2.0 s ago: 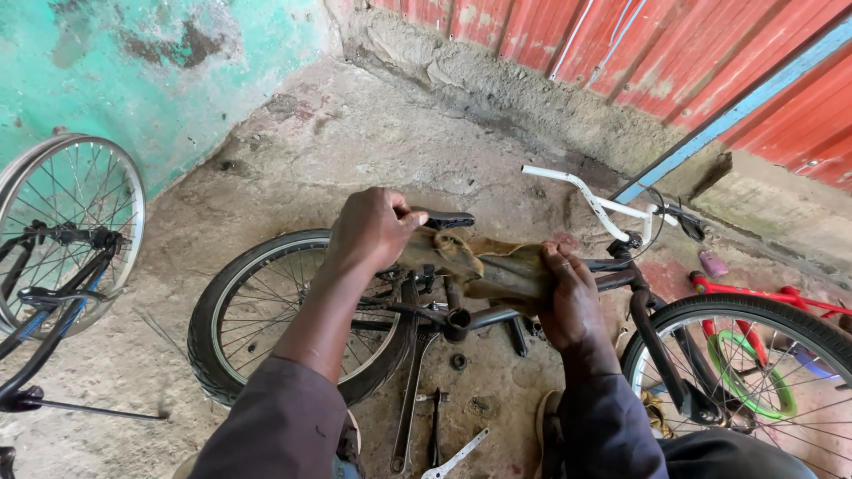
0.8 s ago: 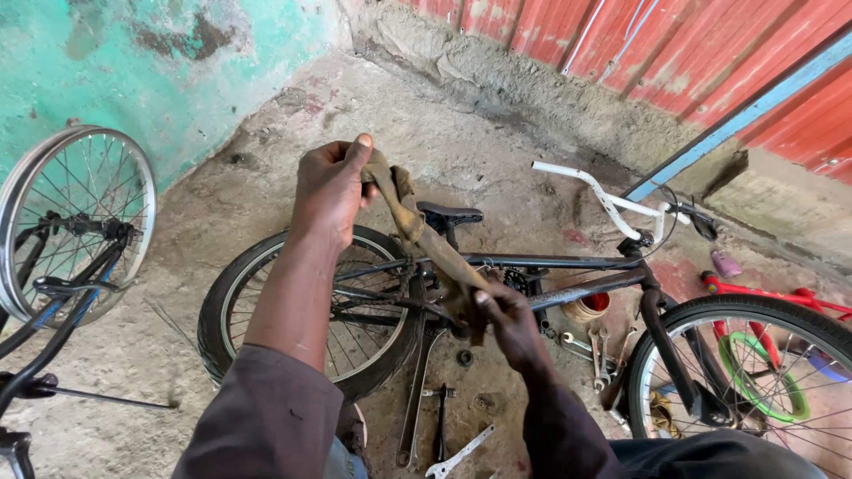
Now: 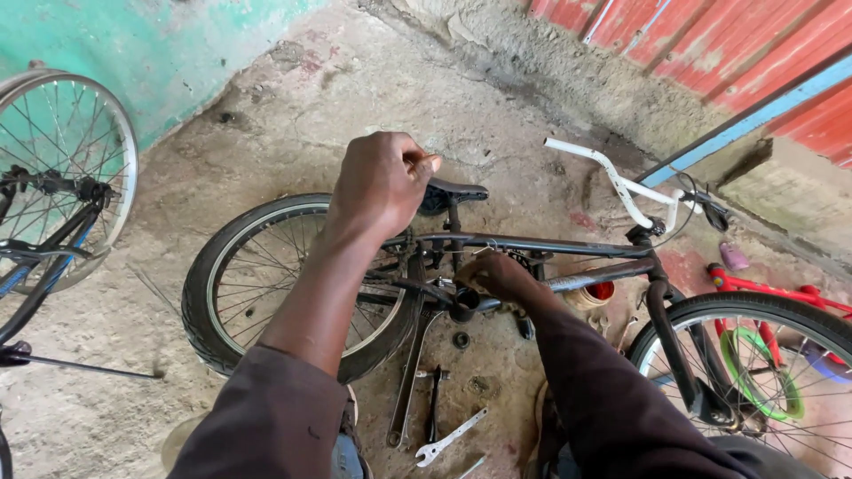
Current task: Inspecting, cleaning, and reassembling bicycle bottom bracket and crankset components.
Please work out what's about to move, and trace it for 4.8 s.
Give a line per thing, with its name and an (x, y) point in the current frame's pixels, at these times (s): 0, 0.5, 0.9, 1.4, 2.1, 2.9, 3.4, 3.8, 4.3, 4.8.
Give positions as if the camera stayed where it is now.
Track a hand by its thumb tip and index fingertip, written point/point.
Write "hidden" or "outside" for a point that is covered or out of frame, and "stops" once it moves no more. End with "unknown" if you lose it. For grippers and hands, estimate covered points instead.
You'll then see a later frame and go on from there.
dirty brown rag: (469, 273) (485, 281) (493, 288) (499, 314) (480, 310) (493, 321) (494, 319) (468, 301) (471, 292) (444, 326)
left hand: (428, 160)/(424, 166) (433, 157)/(427, 163) (438, 166)/(439, 170) (443, 169)/(448, 170) (450, 173)/(454, 175) (458, 168)/(459, 169) (458, 174)/(461, 174) (456, 172)/(458, 173) (461, 169)/(463, 173) (467, 165)/(468, 170)
right hand: (471, 282)/(463, 281) (491, 268)/(482, 273) (497, 267)/(500, 270) (464, 291)/(460, 285) (461, 284)/(466, 295) (498, 293)/(500, 290) (476, 299)/(475, 305) (476, 308)/(482, 307) (483, 304)/(477, 304) (461, 299)/(449, 314)

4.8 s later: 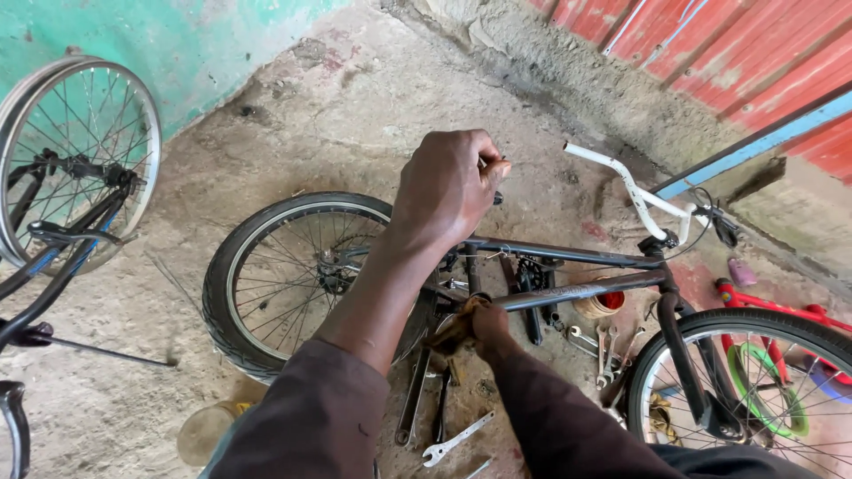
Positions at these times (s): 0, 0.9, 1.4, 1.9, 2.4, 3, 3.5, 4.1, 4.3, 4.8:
dirty brown rag: (455, 327) (499, 251) (554, 251) (557, 251) (549, 250) (480, 277) (506, 263) (496, 266) stops
left hand: (497, 167)/(497, 172) (495, 204)/(481, 215) (508, 212)/(498, 210) (537, 232)/(525, 236) (501, 188)/(508, 197) (511, 195)/(517, 203) (495, 187)/(500, 198) (483, 183)/(482, 195) (484, 180)/(479, 194) (479, 178)/(475, 192)
right hand: (473, 302)/(460, 315) (539, 231)/(523, 212) (574, 229)/(568, 202) (597, 205)/(592, 185) (598, 231)/(593, 218) (512, 257)/(512, 244) (544, 235)/(545, 242) (522, 270)/(533, 248) (545, 242)/(548, 244) (552, 236)/(548, 235)

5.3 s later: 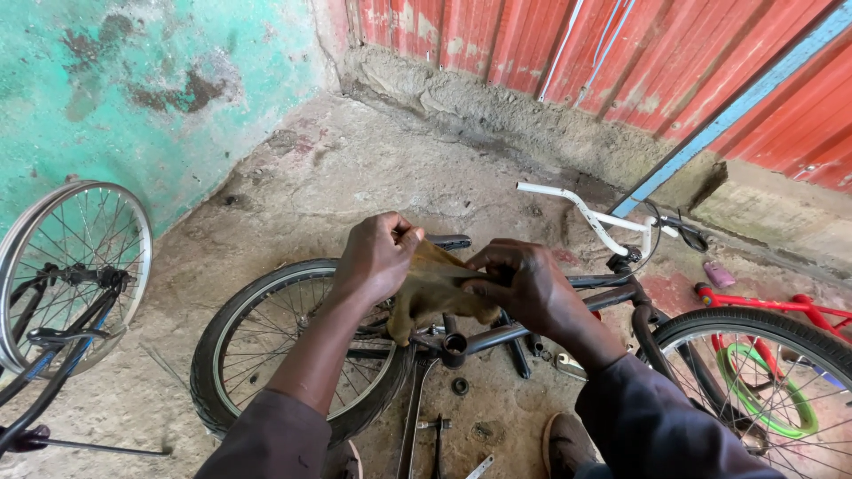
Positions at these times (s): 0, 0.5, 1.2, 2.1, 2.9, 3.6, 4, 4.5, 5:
dirty brown rag: (437, 286) (455, 315) (484, 253) (434, 363) (491, 352) (483, 350) (483, 353) (457, 352) (434, 351)
left hand: (412, 234)/(410, 245) (427, 231)/(422, 244) (439, 230)/(437, 244) (440, 221)/(436, 230) (440, 219)/(435, 228) (438, 219)/(436, 230) (440, 220)/(437, 232) (442, 221)/(437, 233) (444, 219)/(442, 229)
right hand: (465, 286)/(467, 275) (468, 270)/(464, 289) (564, 203)/(523, 192) (448, 336)/(443, 341) (470, 338)/(459, 341) (461, 328)/(460, 325) (474, 341)/(467, 335) (458, 344)/(452, 349) (441, 326)/(443, 331)

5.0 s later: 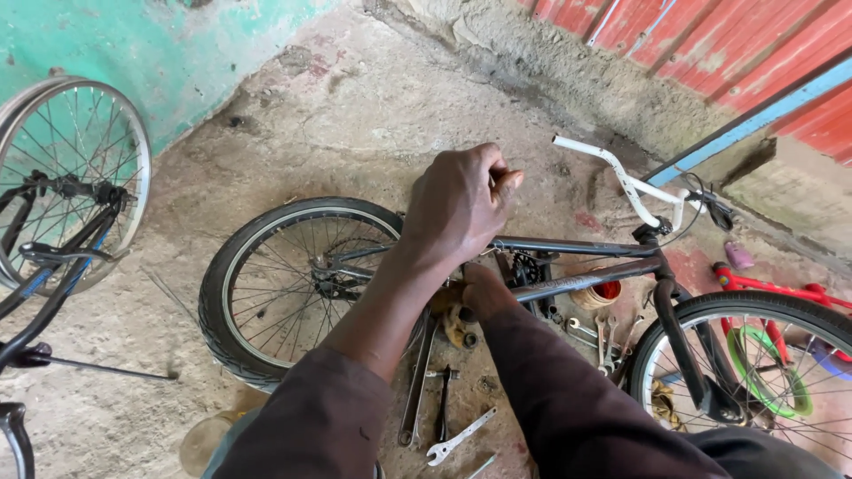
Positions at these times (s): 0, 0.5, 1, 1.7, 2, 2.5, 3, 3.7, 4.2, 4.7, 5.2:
dirty brown rag: (451, 311) (501, 323) (495, 290) (526, 248) (497, 275) (556, 273) (469, 295) (521, 278) (468, 289) (475, 296) (492, 289)
left hand: (507, 173)/(501, 185) (503, 188)/(491, 200) (525, 240)/(516, 242) (506, 212)/(515, 208) (515, 208)/(515, 200) (503, 204)/(501, 203) (515, 218)/(512, 215) (514, 212)/(512, 211) (519, 215)/(516, 212) stops
right hand: (461, 287)/(463, 292) (541, 294)/(525, 294) (548, 260)/(529, 244) (580, 241)/(559, 247) (535, 278)/(532, 280) (559, 251)/(564, 261) (468, 304)/(474, 302) (514, 266)/(522, 273) (465, 304)/(474, 298) (485, 315)/(471, 304) (500, 271)/(503, 277)

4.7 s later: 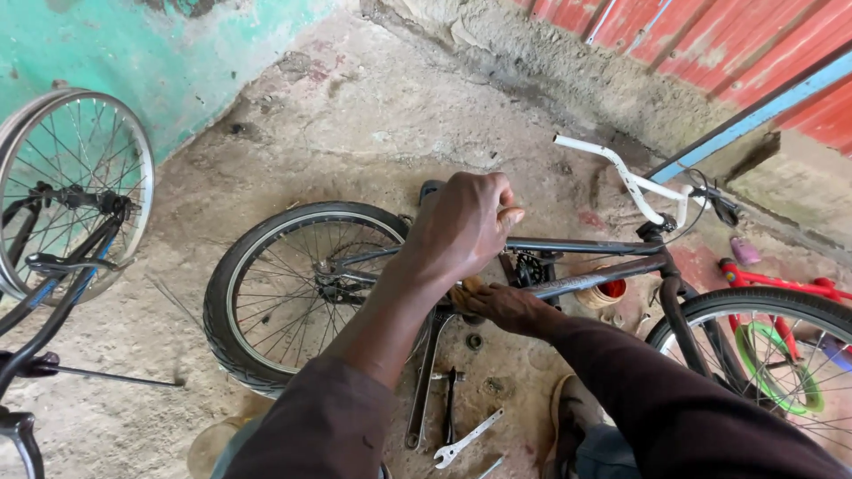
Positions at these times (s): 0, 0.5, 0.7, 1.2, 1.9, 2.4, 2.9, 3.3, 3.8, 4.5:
dirty brown rag: (467, 293) (485, 285) (514, 265) (536, 267) (623, 214) (552, 238) (472, 218) stops
black BMX bicycle with white handlebars: (550, 287) (550, 287) (550, 287) (550, 287) (550, 287) (550, 287) (547, 257) (552, 270) (548, 275) (535, 276)
crank arm with sprocket and spindle: (528, 269) (528, 269) (528, 269) (528, 269) (528, 269) (528, 269) (528, 269) (528, 269) (528, 269) (506, 305)
left hand: (505, 210)/(499, 208) (508, 209)/(500, 204) (507, 215)/(500, 210) (543, 253)/(532, 244) (455, 323)/(438, 332) (477, 340)/(484, 351) (417, 343)/(419, 336) (431, 290)/(438, 315) (437, 264)/(429, 290) (416, 303)/(425, 313)
right hand: (477, 311)/(463, 300) (490, 267)/(494, 273) (533, 231)/(528, 239) (575, 231)/(574, 232) (698, 167)/(685, 174) (578, 198)/(562, 201) (545, 257)/(542, 277) (565, 268)/(552, 281) (565, 273)/(552, 286) (510, 334)/(521, 320)

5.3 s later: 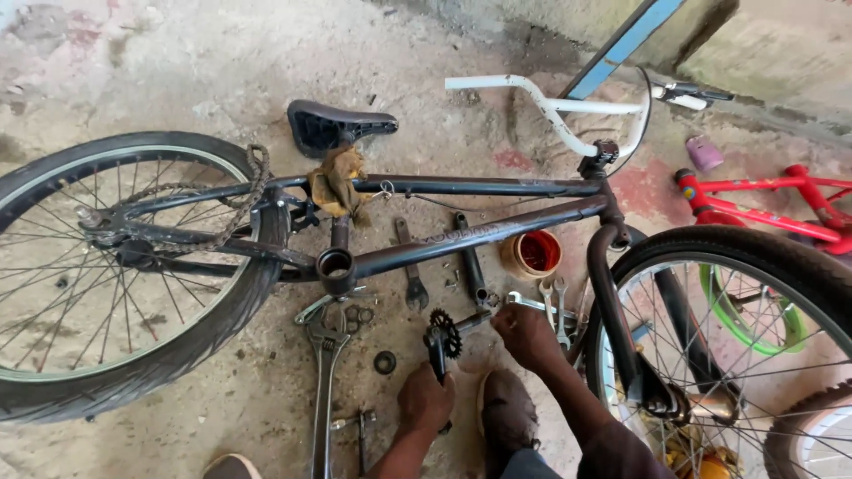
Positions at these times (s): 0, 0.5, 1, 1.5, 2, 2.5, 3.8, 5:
crank arm with sprocket and spindle: (441, 339) (443, 351) (447, 344) (438, 342) (468, 342) (481, 340) (506, 339) (502, 331)
left hand: (449, 377)/(439, 377) (448, 385)/(439, 386) (452, 379)/(440, 378) (423, 349)/(426, 354) (458, 364)/(444, 351) (476, 377)/(467, 364) (500, 365)/(484, 360) (429, 373)/(428, 382)
right hand: (495, 329)/(496, 327) (481, 330)/(482, 320) (475, 333)/(479, 318) (466, 338)/(474, 308) (509, 331)/(508, 321) (509, 342)/(507, 328) (531, 340)/(524, 335) (528, 337)/(521, 328)

